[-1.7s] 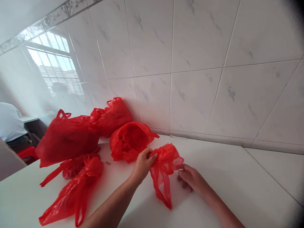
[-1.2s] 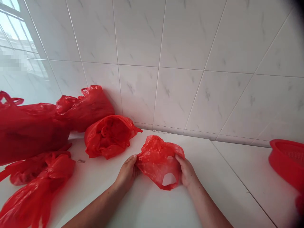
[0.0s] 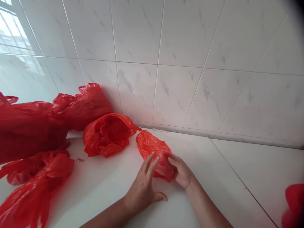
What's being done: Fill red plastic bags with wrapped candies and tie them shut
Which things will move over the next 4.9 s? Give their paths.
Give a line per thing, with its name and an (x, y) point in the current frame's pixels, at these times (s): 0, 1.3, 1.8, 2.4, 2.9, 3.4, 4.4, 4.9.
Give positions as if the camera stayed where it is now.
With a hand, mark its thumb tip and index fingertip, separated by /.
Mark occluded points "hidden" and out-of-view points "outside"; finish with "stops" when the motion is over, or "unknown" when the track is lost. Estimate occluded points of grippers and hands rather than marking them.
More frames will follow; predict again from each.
red plastic bag: (155, 154) (170, 167) (164, 178) (172, 183) (176, 182) (168, 179) (169, 181) (174, 185)
left hand: (162, 191)/(157, 158) (134, 148)/(135, 145) unknown

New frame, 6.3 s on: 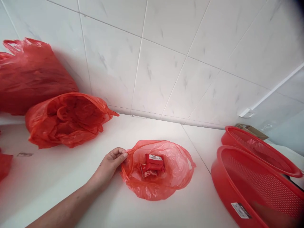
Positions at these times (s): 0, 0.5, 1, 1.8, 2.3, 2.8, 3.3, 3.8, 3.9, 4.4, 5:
red plastic bag: (157, 170) (154, 169) (155, 168) (152, 169) (155, 170) (155, 170) (166, 155) (177, 157) (179, 162) (181, 182) (167, 171)
yellow and red wrapped candies: hidden hidden (242, 180) (161, 171) (161, 171) (161, 171) hidden hidden hidden hidden hidden
left hand: (128, 153)/(125, 157) (130, 153)/(127, 157) (131, 153)/(128, 157) (132, 154)/(129, 158) (133, 154)/(129, 157) (130, 155)/(128, 158) (120, 103)/(115, 101) (138, 101)/(133, 87) (152, 108)/(147, 94) (181, 155)/(186, 142) (154, 133)/(150, 141)

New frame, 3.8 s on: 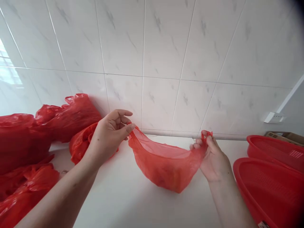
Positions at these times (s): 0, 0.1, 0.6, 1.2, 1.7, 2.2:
red plastic bag: (166, 166) (167, 169) (173, 188) (167, 182) (166, 186) (163, 183)
left hand: (136, 126)/(134, 117) (145, 130)/(142, 121) (175, 166)/(176, 153) (156, 149)/(154, 156) (157, 166)/(158, 169) (148, 207)/(147, 166)
right hand: (209, 134)/(204, 136) (208, 136)/(197, 141) (170, 150)/(173, 167) (171, 151)/(161, 157) (168, 160)/(160, 152) (179, 160)/(179, 143)

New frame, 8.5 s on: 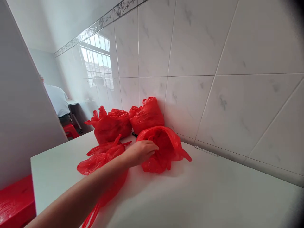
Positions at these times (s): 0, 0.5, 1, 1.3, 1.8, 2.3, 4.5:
red plastic bag: hidden hidden (168, 165) outside (245, 222) outside outside

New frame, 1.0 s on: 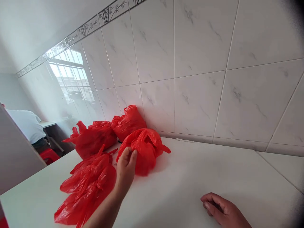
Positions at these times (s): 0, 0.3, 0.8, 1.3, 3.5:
red plastic bag: (143, 158) (198, 193) (206, 185) (200, 196) (207, 209)
left hand: (138, 152)/(139, 158) (188, 205)/(194, 212) (176, 194)/(177, 202) outside/(197, 196) (179, 205)/(194, 193)
right hand: (202, 202)/(202, 208) (214, 196)/(198, 185) (250, 185)/(253, 185) (199, 220)/outside outside/(209, 196)

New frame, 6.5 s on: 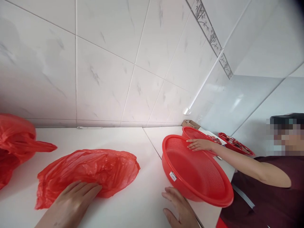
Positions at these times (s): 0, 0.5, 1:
right hand: (167, 208)/(163, 196) (207, 200)/(206, 193) (210, 197)/(214, 186)

